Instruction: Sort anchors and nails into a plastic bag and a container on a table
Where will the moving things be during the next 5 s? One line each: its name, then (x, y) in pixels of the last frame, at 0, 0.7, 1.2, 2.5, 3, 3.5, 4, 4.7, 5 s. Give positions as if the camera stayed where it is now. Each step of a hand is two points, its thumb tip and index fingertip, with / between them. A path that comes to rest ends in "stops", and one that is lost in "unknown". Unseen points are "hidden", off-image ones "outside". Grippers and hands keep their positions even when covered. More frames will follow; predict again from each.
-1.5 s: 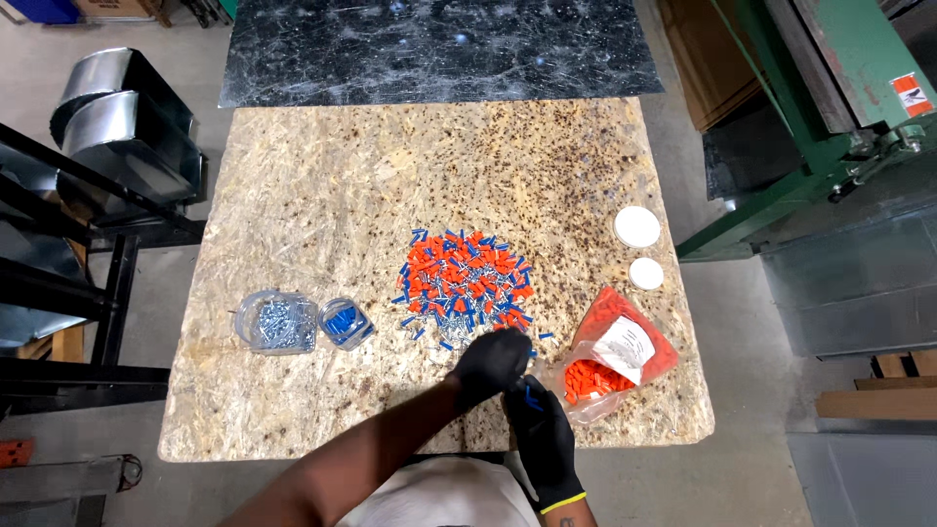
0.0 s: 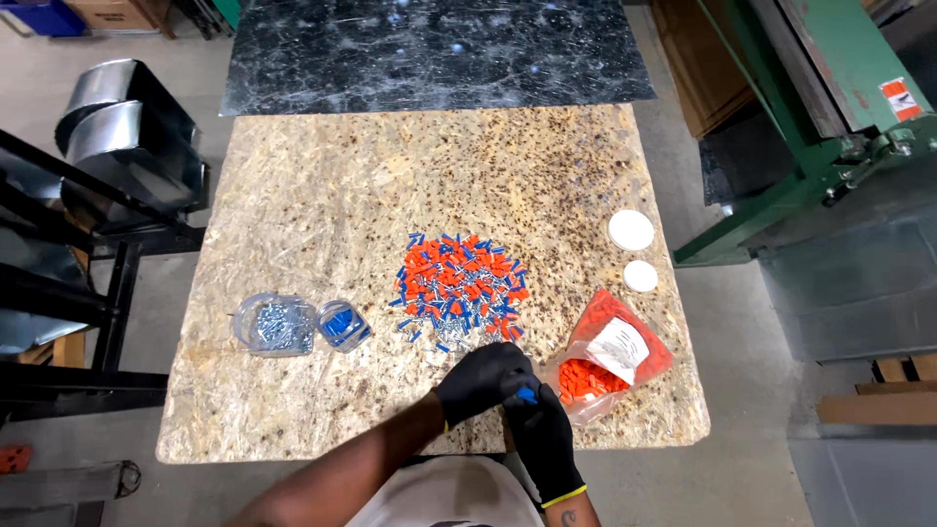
handful of blue anchors: (526, 394) (530, 402) (511, 390) (344, 325) (341, 321) hidden hidden hidden hidden
left hand: (523, 370)/(526, 375) (518, 334)/(525, 335) (495, 379)/(499, 366) (329, 383)/(340, 375) (418, 360)/(427, 340) (445, 342)/(434, 313) (429, 343)/(436, 332) (427, 360)/(426, 355) (423, 362)/(418, 349)
right hand: (543, 386)/(521, 365) (547, 397)/(526, 381) (518, 376)/(501, 365) (358, 321)/(345, 309) (457, 359)/(461, 339) (453, 338)/(447, 311) (447, 343)/(439, 315) (441, 348)/(434, 324) (437, 352)/(424, 329)

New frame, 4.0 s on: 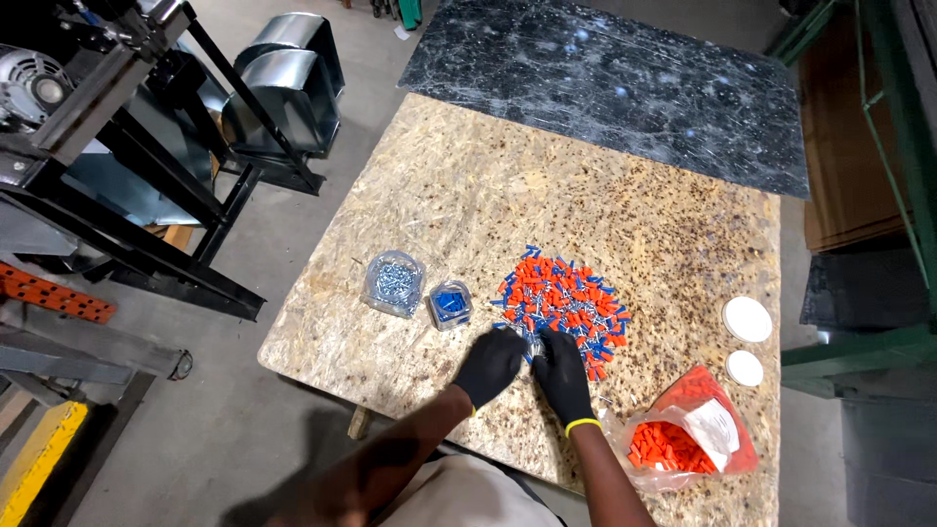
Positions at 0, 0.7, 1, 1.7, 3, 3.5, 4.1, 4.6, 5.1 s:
bunch of silver nails: (530, 343) (528, 349) (521, 345) hidden (445, 281) (400, 269) hidden hidden hidden
left hand: (520, 351)/(530, 343) (520, 367)/(518, 361) (516, 366)/(515, 353) (511, 360)/(512, 350) (516, 379)/(521, 379) (507, 378)/(527, 361) (326, 237)/(332, 228) (372, 243)/(378, 243) (388, 269)/(395, 252)
right hand: (535, 358)/(537, 329) (529, 360)/(531, 335) (526, 362)/(522, 336) (528, 360)/(521, 354) (474, 299)/(459, 282) (419, 267)/(406, 257) (500, 349)/(487, 343) (532, 367)/(529, 360) (516, 370)/(521, 357)

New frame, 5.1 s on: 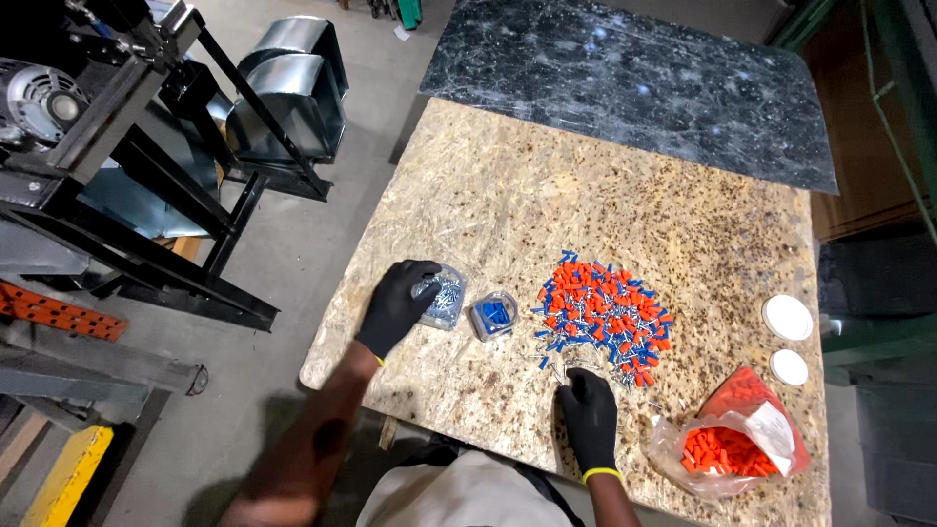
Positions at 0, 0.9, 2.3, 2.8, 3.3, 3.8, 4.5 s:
left hand: (435, 292)/(441, 274) (543, 358)/(553, 343) (536, 369)/(537, 371) (532, 373)/(539, 373) (481, 340)/(491, 336) (433, 292)/(442, 280) (479, 362)/(496, 360)
right hand: (565, 388)/(567, 374) (568, 381)/(565, 363) (582, 401)/(578, 393) (572, 406)/(573, 408) (564, 410)/(565, 402) (491, 351)/(509, 363) (540, 371)/(530, 367)

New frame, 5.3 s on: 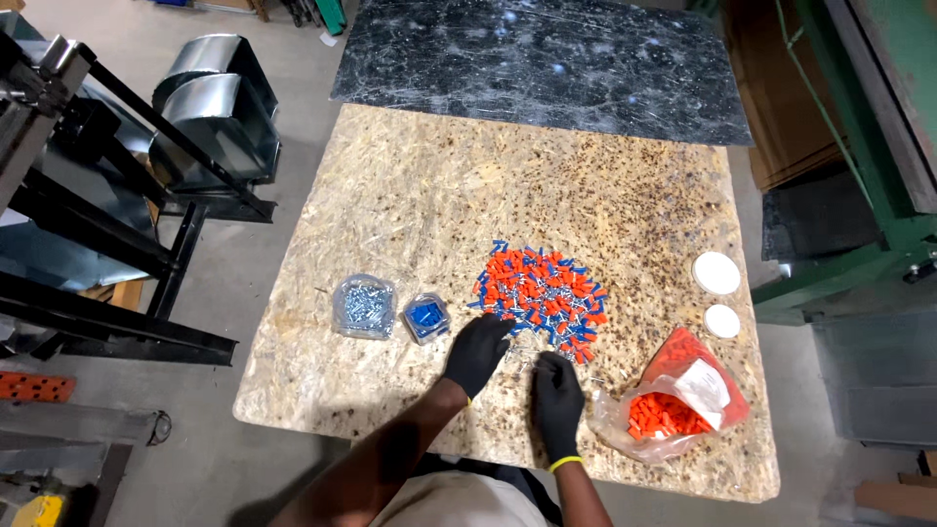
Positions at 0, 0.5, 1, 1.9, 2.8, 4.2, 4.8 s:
handful of blue anchors: hidden hidden hidden (533, 367) (528, 383) (544, 389) (549, 386)
left hand: (508, 340)/(514, 320) (502, 337)/(510, 316) (486, 339)/(499, 313) (489, 340)/(505, 328) (516, 367)/(529, 357) (548, 357)/(550, 341) (514, 324)/(517, 332)
right hand: (546, 369)/(545, 357) (523, 350)/(517, 332) (517, 344)/(517, 335) (531, 353)/(520, 348) (538, 361)/(514, 354) (558, 374)/(539, 365) (564, 373)/(543, 364)

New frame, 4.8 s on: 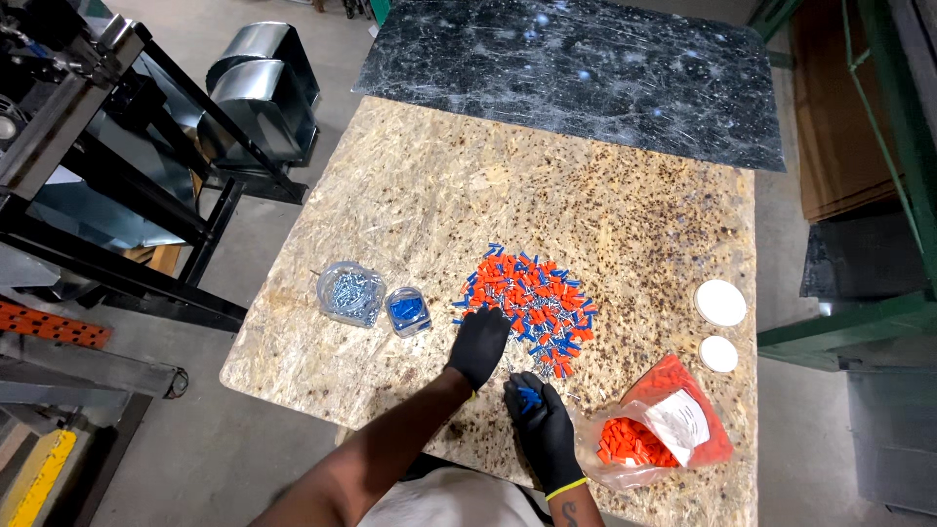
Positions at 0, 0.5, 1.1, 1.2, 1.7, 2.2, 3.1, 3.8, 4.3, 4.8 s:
handful of blue anchors: (529, 397) (529, 397) (537, 394) (537, 396) (536, 399) (535, 400) (518, 376) (486, 334) (433, 306) (412, 308)
left hand: (498, 330)/(500, 338) (494, 332)/(497, 339) (535, 353)/(537, 334) (533, 357)/(540, 333) (522, 336)/(521, 341) (523, 335)/(532, 323) (507, 347)/(512, 349) (444, 358)/(452, 354) (444, 358)/(443, 366) (442, 370)/(446, 372)
right hand: (546, 386)/(526, 374) (544, 385)/(525, 374) (553, 385)/(536, 370) (554, 386)/(537, 371) (555, 388)/(534, 376) (553, 387)/(532, 374) (538, 366)/(517, 354) (510, 315)/(482, 309) (448, 280)/(429, 288) (448, 269)/(425, 284)

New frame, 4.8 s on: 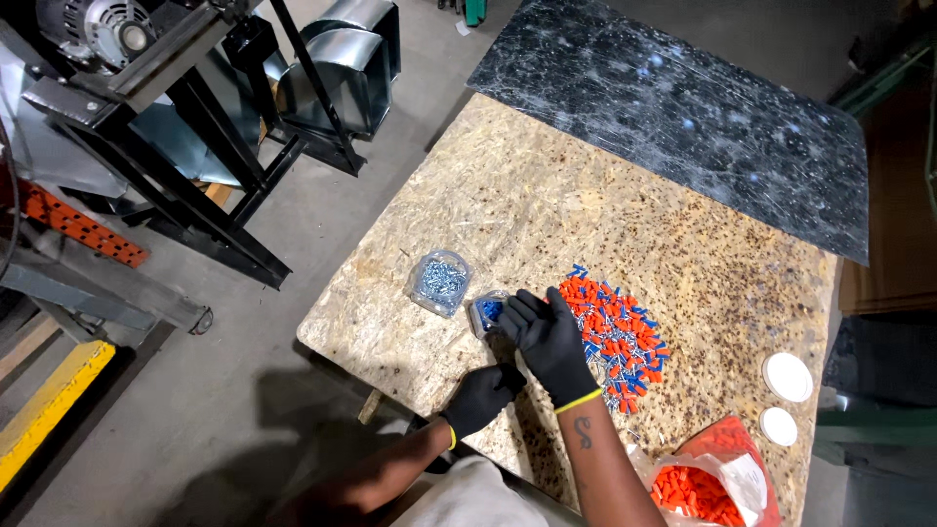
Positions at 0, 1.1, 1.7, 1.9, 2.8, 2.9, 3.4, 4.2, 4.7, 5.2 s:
small bunch of orange anchors: hidden hidden hidden hidden hidden hidden hidden (587, 323) (596, 309) (615, 332)
left hand: (519, 381)/(521, 383) (526, 339)/(537, 320) (521, 350)/(525, 339) (514, 350)/(523, 334) (500, 314)/(497, 300) (506, 322)/(506, 305) (576, 350)/(586, 325) (579, 331)/(588, 325) (603, 312)/(604, 306) (618, 339)/(634, 327)
right hand: (548, 285)/(517, 293) (550, 358)/(558, 363) (553, 359)/(562, 361) (551, 362)/(561, 364) (505, 309)/(512, 310) (512, 324)/(517, 320) (590, 397)/(588, 388) (603, 397)/(597, 386) (605, 384)/(600, 371) (626, 348)/(614, 331)

